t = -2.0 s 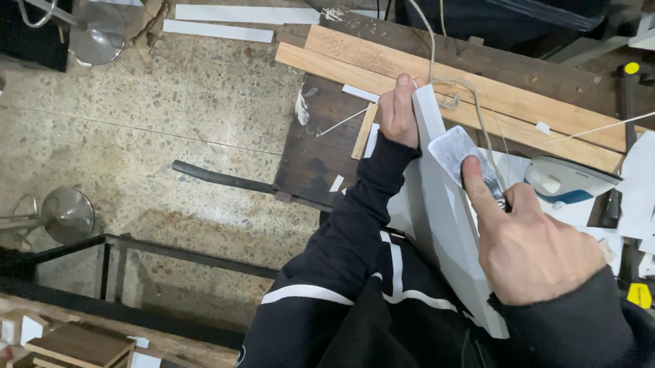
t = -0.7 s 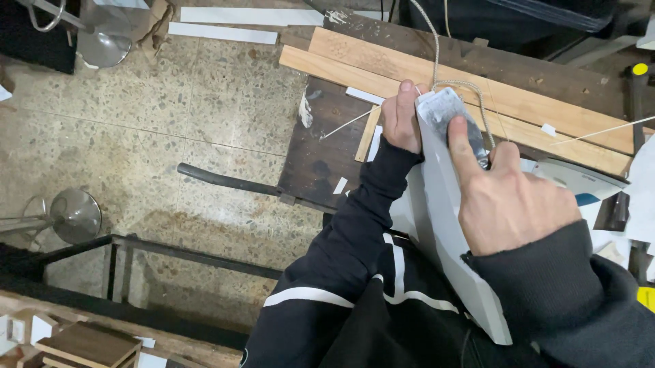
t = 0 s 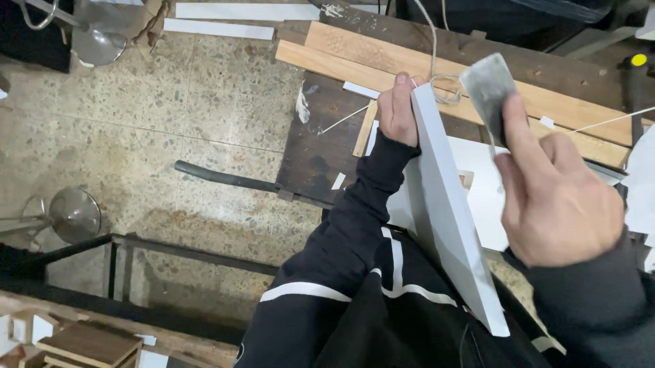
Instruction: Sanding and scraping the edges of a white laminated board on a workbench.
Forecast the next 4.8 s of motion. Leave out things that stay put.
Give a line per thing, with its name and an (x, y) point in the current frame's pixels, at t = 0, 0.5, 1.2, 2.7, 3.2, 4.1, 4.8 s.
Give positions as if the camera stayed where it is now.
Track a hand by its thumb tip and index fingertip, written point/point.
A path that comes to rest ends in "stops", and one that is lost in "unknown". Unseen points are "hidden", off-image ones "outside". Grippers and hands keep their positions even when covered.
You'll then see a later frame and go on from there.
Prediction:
metal scraper with wooden handle: (501, 119) (508, 286) (504, 301) (503, 274) (505, 269) (502, 243) (494, 199)
right hand: (501, 164)/(513, 99) (518, 331)/(496, 284) (502, 340)/(487, 279) (516, 317)/(497, 253) (514, 318)/(494, 248) (516, 300)/(490, 223) (495, 239)/(483, 174)

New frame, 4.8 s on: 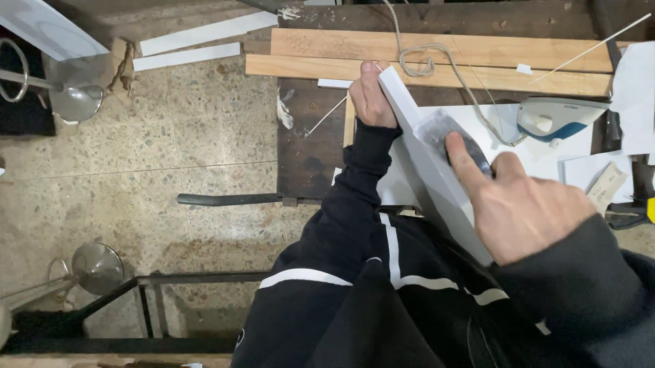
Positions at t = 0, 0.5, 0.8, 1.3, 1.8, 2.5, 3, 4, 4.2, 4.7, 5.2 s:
metal scraper with wooden handle: (475, 157) (468, 146) (464, 138) (457, 130) (449, 116) (447, 117) (553, 254) (552, 301) (553, 295) stops
left hand: (362, 65)/(389, 85) (364, 67)/(389, 91) (364, 68)/(386, 93) (368, 70)/(390, 92) (368, 71)/(390, 95) (370, 69)/(392, 93) (370, 75)/(399, 91) (378, 69)/(357, 63) (392, 68)/(373, 62) (378, 72)/(400, 90) (398, 69)/(378, 63)
right hand: (484, 195)/(460, 136) (478, 190)/(455, 127) (475, 181)/(450, 118) (470, 174)/(445, 112) (463, 155)/(440, 97) (457, 158)/(432, 101) (561, 302)/(550, 253) (565, 344)/(534, 284) (557, 334)/(538, 278) (562, 352)/(530, 283) (558, 333)/(532, 276)

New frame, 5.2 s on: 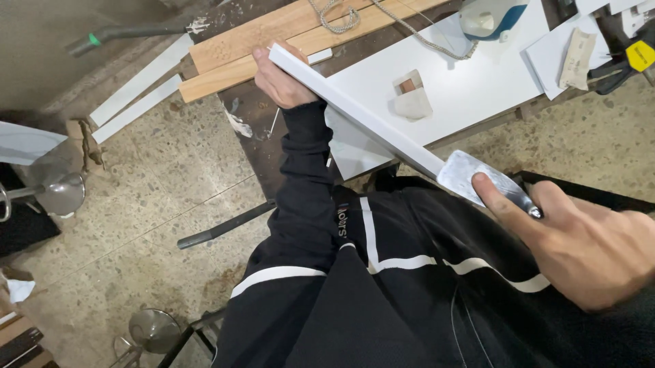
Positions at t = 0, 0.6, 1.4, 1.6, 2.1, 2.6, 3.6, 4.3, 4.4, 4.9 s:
metal scraper with wooden handle: (508, 192) (501, 185) (506, 185) (505, 185) (517, 180) (499, 180) (502, 181) (507, 182) (514, 188) (507, 186)
left hand: (279, 41)/(251, 45) (262, 51)/(292, 61) (276, 52)/(292, 51) (258, 52)/(293, 64) (261, 53)/(299, 61) (261, 46)/(295, 53) (267, 39)/(293, 42) (279, 44)/(252, 48) (267, 43)/(292, 52) (267, 50)/(284, 42)
right hand: (527, 228)/(485, 185) (529, 216)/(480, 178) (535, 223)/(484, 183) (519, 221)/(479, 177) (549, 205)/(501, 171) (511, 202)/(475, 161) (506, 202)/(476, 163) (520, 204)/(479, 163) (515, 212)/(484, 174) (520, 205)/(478, 164)

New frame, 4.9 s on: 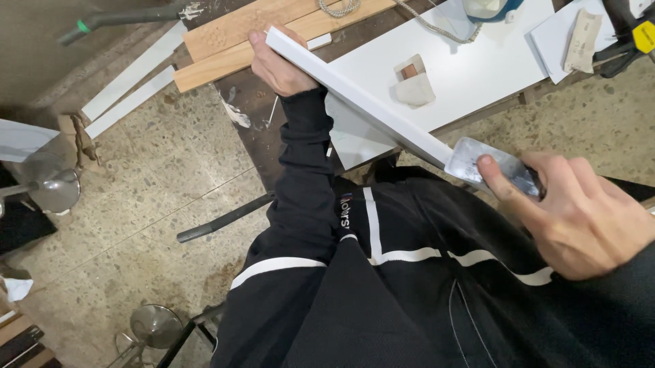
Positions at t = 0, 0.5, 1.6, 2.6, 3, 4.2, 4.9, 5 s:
metal scraper with wooden handle: (518, 176) (494, 162) (508, 167) (485, 153) (496, 156) (422, 113) (435, 112) (451, 125)
left hand: (267, 39)/(284, 31) (251, 36)/(296, 48) (250, 39)/(292, 48) (270, 38)/(298, 49) (257, 41)/(297, 50) (243, 28)/(289, 31) (263, 28)/(279, 22) (261, 31)/(262, 9)
right hand: (531, 196)/(487, 154) (514, 185)/(471, 152) (520, 187)/(480, 155) (504, 174)/(456, 134) (514, 179)/(464, 138) (436, 118)/(407, 82) (445, 135)/(427, 78) (467, 141)/(443, 94)

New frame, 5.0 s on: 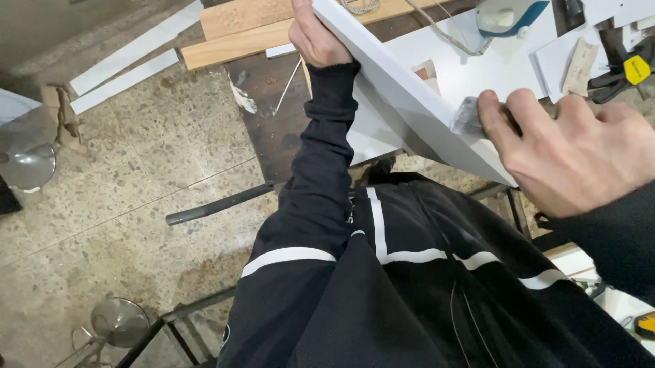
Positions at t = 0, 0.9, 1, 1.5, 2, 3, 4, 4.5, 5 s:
metal scraper with wooden handle: (501, 117) (519, 140) (520, 141) (511, 138) (512, 140) (511, 137) (502, 127) (510, 124) (499, 116)
left hand: (307, 4)/outside (314, 11)/(283, 5) (296, 10)/(328, 18) (290, 9)/(327, 10) (295, 8)/(333, 18) (293, 8)/(333, 19) (285, 8)/(329, 20) (286, 4)/(329, 23) (291, 8)/(330, 24)
right hand: (517, 134)/(497, 84) (530, 159)/(492, 119) (533, 164)/(493, 124) (520, 170)/(483, 121) (527, 181)/(486, 124) (524, 162)/(484, 117) (515, 159)/(474, 113) (529, 148)/(485, 110) (522, 137)/(471, 101)

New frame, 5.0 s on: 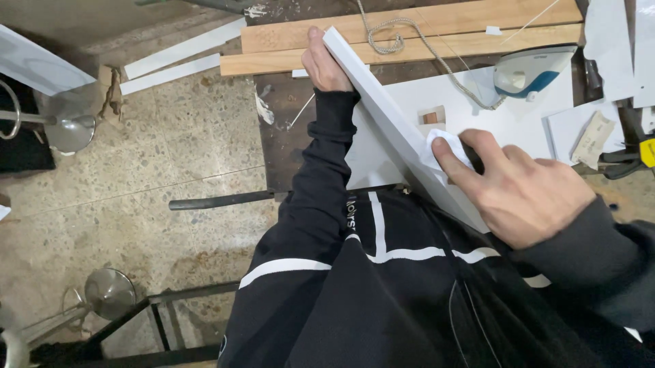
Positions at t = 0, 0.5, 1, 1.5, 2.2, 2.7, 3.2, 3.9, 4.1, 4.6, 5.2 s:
white laminated board: (403, 135) (403, 140) (398, 132) (399, 126) (398, 129) (400, 127) (396, 128) (393, 121) stops
metal scraper with wooden handle: (465, 155) (493, 116) (504, 150) (485, 159) (448, 130) (456, 145) (450, 142) (451, 143) (452, 144) (454, 143) (449, 132)
left hand: (310, 34)/(342, 53) (312, 40)/(338, 51) (319, 41)/(321, 25) (325, 35)/(314, 23) (327, 37)/(313, 18) (318, 33)/(326, 18) (321, 33)/(328, 19) (309, 26)/(333, 28) (305, 28)/(333, 36) stops
right hand: (483, 178)/(442, 137) (489, 146)/(495, 71) (521, 156)/(469, 128) (440, 178)/(454, 140) (446, 145)/(451, 89) (424, 165)/(429, 123) (421, 165)/(425, 125) (423, 167)/(427, 126) (423, 168)/(427, 129) (425, 166)/(428, 124) (421, 163)/(424, 120)

